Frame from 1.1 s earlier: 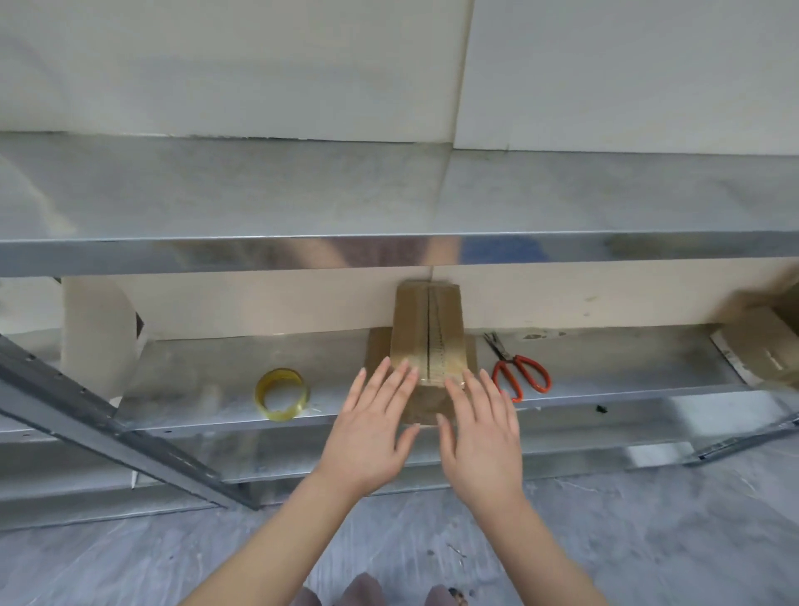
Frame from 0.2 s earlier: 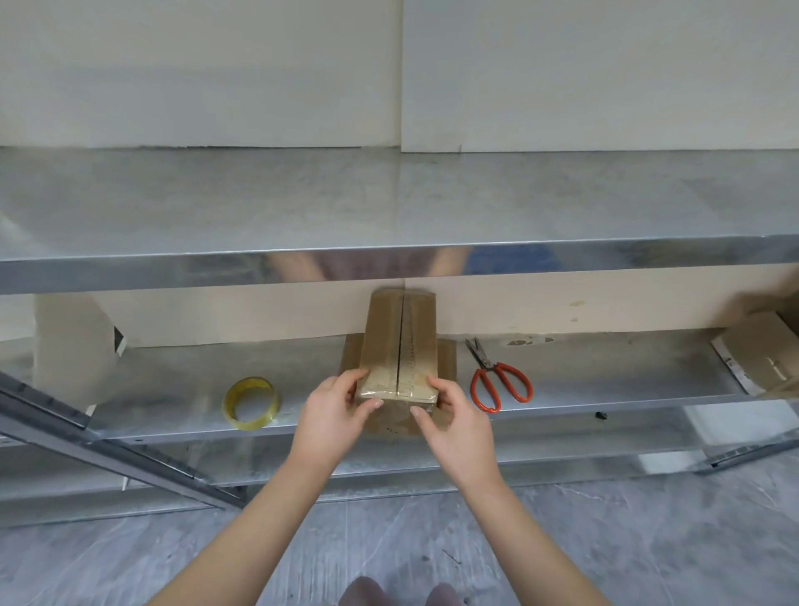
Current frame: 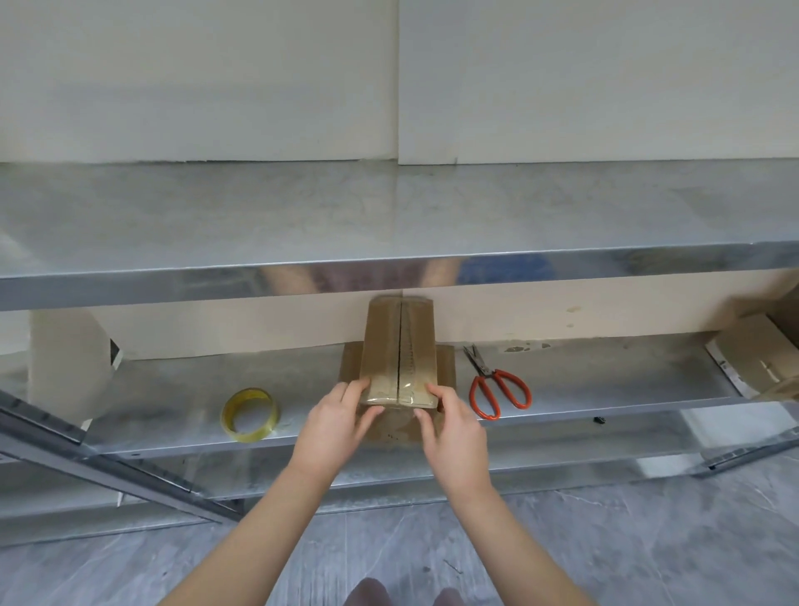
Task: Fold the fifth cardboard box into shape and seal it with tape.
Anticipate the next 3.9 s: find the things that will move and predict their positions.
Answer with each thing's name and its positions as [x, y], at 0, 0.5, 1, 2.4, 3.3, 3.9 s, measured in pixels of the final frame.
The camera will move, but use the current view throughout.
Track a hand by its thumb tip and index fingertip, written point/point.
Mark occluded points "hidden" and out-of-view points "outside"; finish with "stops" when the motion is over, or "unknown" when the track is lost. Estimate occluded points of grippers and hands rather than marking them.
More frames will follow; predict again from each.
small brown cardboard box: [399, 362] [399, 362] [402, 369] [385, 430] [388, 381] [395, 373]
left hand: [381, 411]/[366, 386] [367, 412]/[378, 379] [393, 407]/[382, 372] [346, 362]/[339, 346] [357, 419]/[339, 369] [376, 440]/[358, 398]
right hand: [418, 409]/[427, 387] [427, 413]/[427, 387] [422, 405]/[440, 375] [457, 349]/[428, 349] [420, 445]/[437, 382] [407, 451]/[436, 399]

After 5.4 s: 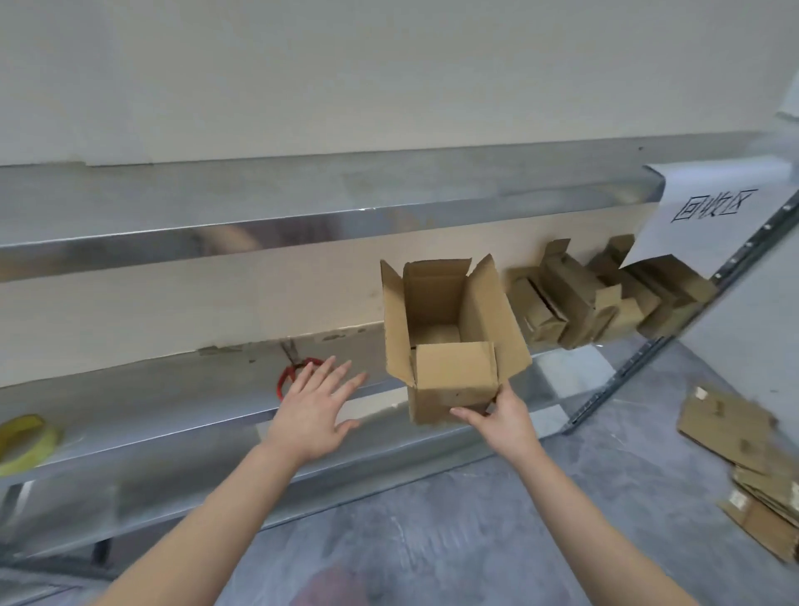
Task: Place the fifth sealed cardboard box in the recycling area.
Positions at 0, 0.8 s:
small brown cardboard box: [452, 340] [520, 303]
left hand: [362, 414]/[364, 365] [512, 348]/[485, 335]
right hand: [448, 409]/[476, 379] [528, 352]/[547, 332]

